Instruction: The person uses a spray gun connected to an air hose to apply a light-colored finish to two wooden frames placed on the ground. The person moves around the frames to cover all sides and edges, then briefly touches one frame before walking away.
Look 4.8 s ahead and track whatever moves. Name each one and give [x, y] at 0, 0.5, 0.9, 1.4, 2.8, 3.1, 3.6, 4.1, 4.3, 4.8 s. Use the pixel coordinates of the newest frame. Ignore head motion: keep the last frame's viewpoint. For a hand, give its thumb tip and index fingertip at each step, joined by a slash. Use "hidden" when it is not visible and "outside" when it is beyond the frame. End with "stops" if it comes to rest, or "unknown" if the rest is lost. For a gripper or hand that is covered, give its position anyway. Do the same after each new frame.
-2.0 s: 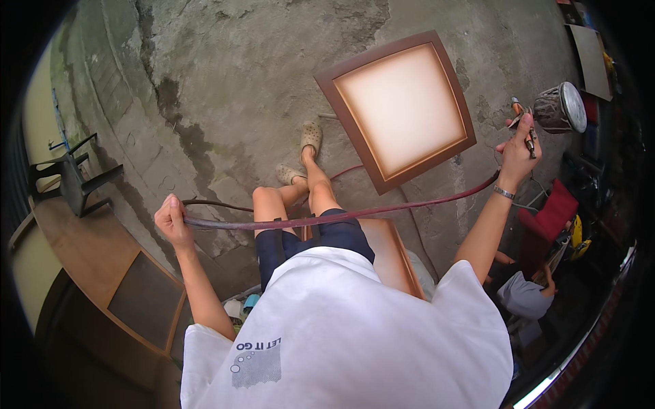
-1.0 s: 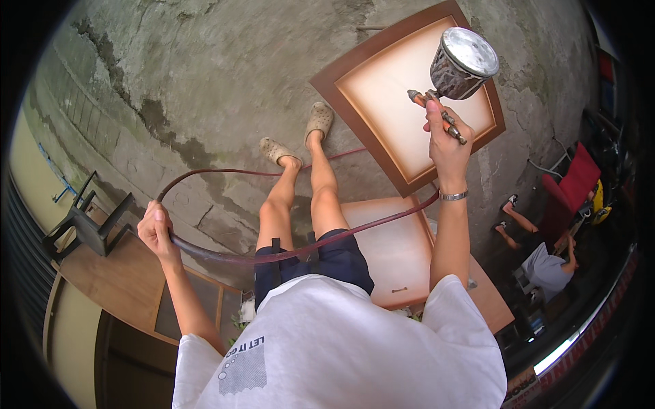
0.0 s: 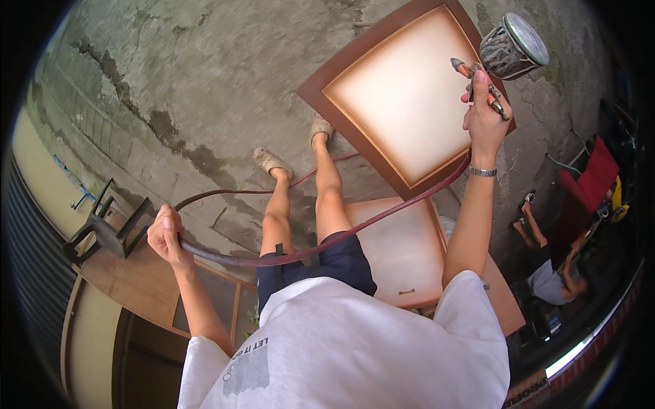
spray gun with metal cup: [495, 63] [384, 157] [493, 71] [545, 67] [531, 60] [543, 73] [441, 128] [423, 133] [492, 86] [538, 69]
red air hose: [302, 254] [258, 301] [292, 261] [326, 222] [323, 232] [329, 222] [277, 288] [274, 294] [295, 264] [316, 238]
left hand: [167, 217]/[177, 234] [157, 237]/[168, 250] [168, 225]/[177, 241] [182, 209]/[188, 228] [185, 216]/[190, 234] [184, 212]/[191, 231] [168, 228]/[177, 244] [168, 230]/[175, 245] [174, 226]/[180, 242] [177, 214]/[182, 232]
right hand: [479, 72]/[466, 77] [367, 178]/[368, 169] [471, 81]/[461, 81] [528, 61]/[514, 64] [514, 59]/[501, 61] [525, 65]/[512, 66] [419, 145]/[414, 139] [405, 151]/[403, 143] [471, 92]/[463, 87] [524, 67]/[512, 67]

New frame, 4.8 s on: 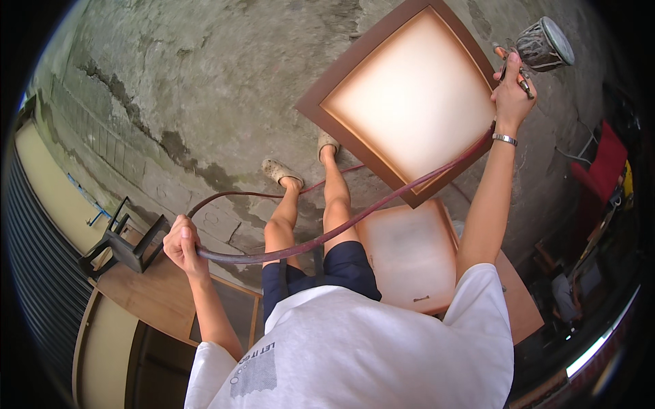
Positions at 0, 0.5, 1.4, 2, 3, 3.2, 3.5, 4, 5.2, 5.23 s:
spray gun with metal cup: [527, 55] [381, 168] [545, 159] [512, 325] [494, 331] [524, 299] [553, 257] [526, 99] [541, 177] [539, 170]
red air hose: [312, 243] [259, 306] [296, 222] [254, 219] [260, 231] [288, 217] [336, 155] [290, 4] [400, 46] [397, 46]
left hand: [186, 226]/[192, 243] [170, 242]/[179, 256] [220, 222]/[208, 221] [177, 156]/[176, 142] [195, 135]/[179, 121] [206, 113]/[181, 99] [230, 80]/[200, 64] outside outside outside
right hand: [512, 55]/[502, 58] [367, 194]/[368, 187] [531, 156]/[512, 142] [499, 314]/[492, 285] [480, 329]/[475, 307] [516, 291]/[508, 275] [548, 241]/[537, 234] [510, 84]/[497, 83] [536, 164]/[524, 161] [533, 157]/[521, 154]

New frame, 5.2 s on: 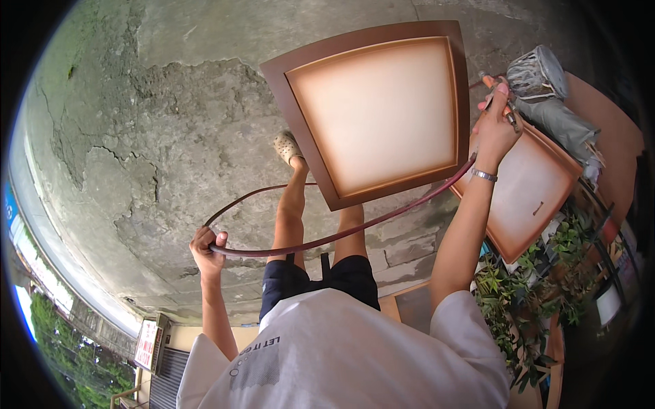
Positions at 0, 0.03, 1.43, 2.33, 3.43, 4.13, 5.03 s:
spray gun with metal cup: [519, 85] [510, 84] [464, 92] [523, 106] [514, 98] [397, 80] [524, 97]
red air hose: [312, 244] [311, 247] [295, 262] [306, 237] [308, 241] [268, 272] [306, 242]
left hand: [229, 229]/[212, 245] [225, 229]/[209, 245] [212, 227]/[197, 243] [223, 228]/[205, 244] [223, 227]/[204, 242] [201, 226]/[190, 241] [220, 226]/[203, 240]
right hand: [502, 83]/[491, 82] [491, 86]/[481, 84] [443, 103]/[434, 101] [501, 96]/[491, 93] [495, 95]/[484, 93] [370, 103]/[369, 99] [503, 88]/[492, 87]

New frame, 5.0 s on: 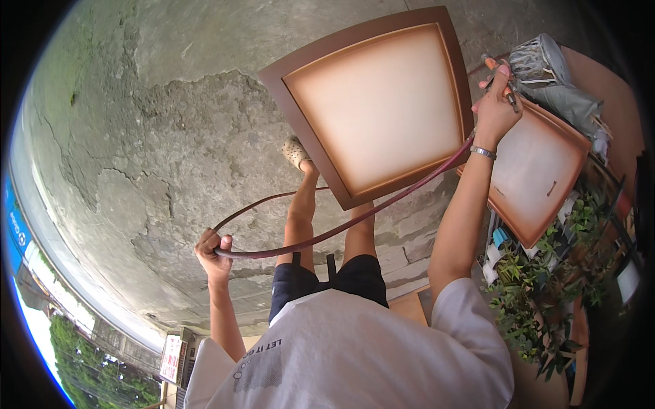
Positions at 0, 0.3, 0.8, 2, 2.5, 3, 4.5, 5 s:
spray gun with metal cup: [520, 72] [406, 86] [486, 83] [572, 159] [502, 234] [500, 184] [339, 155] [347, 96]
red air hose: [317, 239] [291, 275] [323, 254] [427, 280] [430, 289] [430, 269] [417, 275] [412, 273]
left hand: [232, 232]/[217, 248] [226, 234]/[211, 252] [248, 238]/[230, 254] [348, 275]/[344, 285] [388, 292]/[384, 293] [385, 277]/[380, 276] [380, 290]/[372, 292] [381, 288]/[372, 292]
right hand: [498, 66]/[487, 66] [379, 111]/[377, 107] [464, 92]/[458, 89] [557, 174]/[541, 150] [489, 253]/[477, 225] [483, 206]/[472, 176] [355, 177]/[357, 158] [352, 122]/[358, 110]

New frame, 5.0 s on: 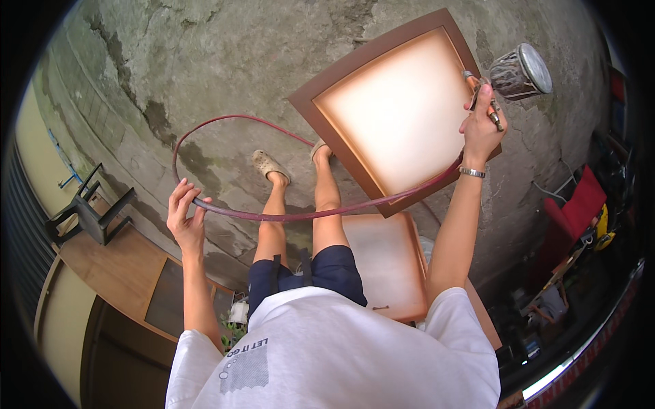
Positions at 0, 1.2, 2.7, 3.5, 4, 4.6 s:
spray gun with metal cup: [501, 84] [497, 99] [512, 192] [503, 148] [502, 142] [514, 253]
red air hose: [297, 217] [300, 228] [336, 243] [332, 196] [327, 190] [277, 208]
left hand: [206, 199]/[197, 189] [203, 212]/[199, 202] [256, 244]/[252, 236] [262, 232]/[261, 226] [256, 228]/[254, 223] [204, 174]/[202, 169]
right hand: [485, 86]/[470, 90] [483, 98]/[467, 98] [499, 197]/[488, 177] [482, 176]/[470, 155] [483, 170]/[469, 148] [491, 261]/[486, 228]

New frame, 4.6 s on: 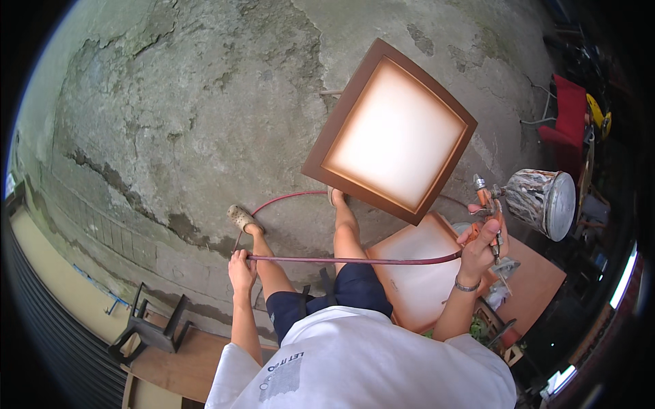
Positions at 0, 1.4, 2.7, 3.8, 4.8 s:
spray gun with metal cup: [515, 202] [388, 269] [396, 257] [399, 267] [419, 278]
red air hose: [327, 260] [227, 255] [247, 254] [250, 247] [272, 245]
left hand: [252, 259]/[248, 255] [181, 176]/[182, 167] [194, 171]/[196, 160] [197, 166]/[201, 155] [205, 169]/[209, 158]
right hand: [497, 220]/[486, 196] [372, 267]/[369, 264] [382, 254]/[379, 249] [389, 261]/[384, 256] [413, 267]/[405, 262]

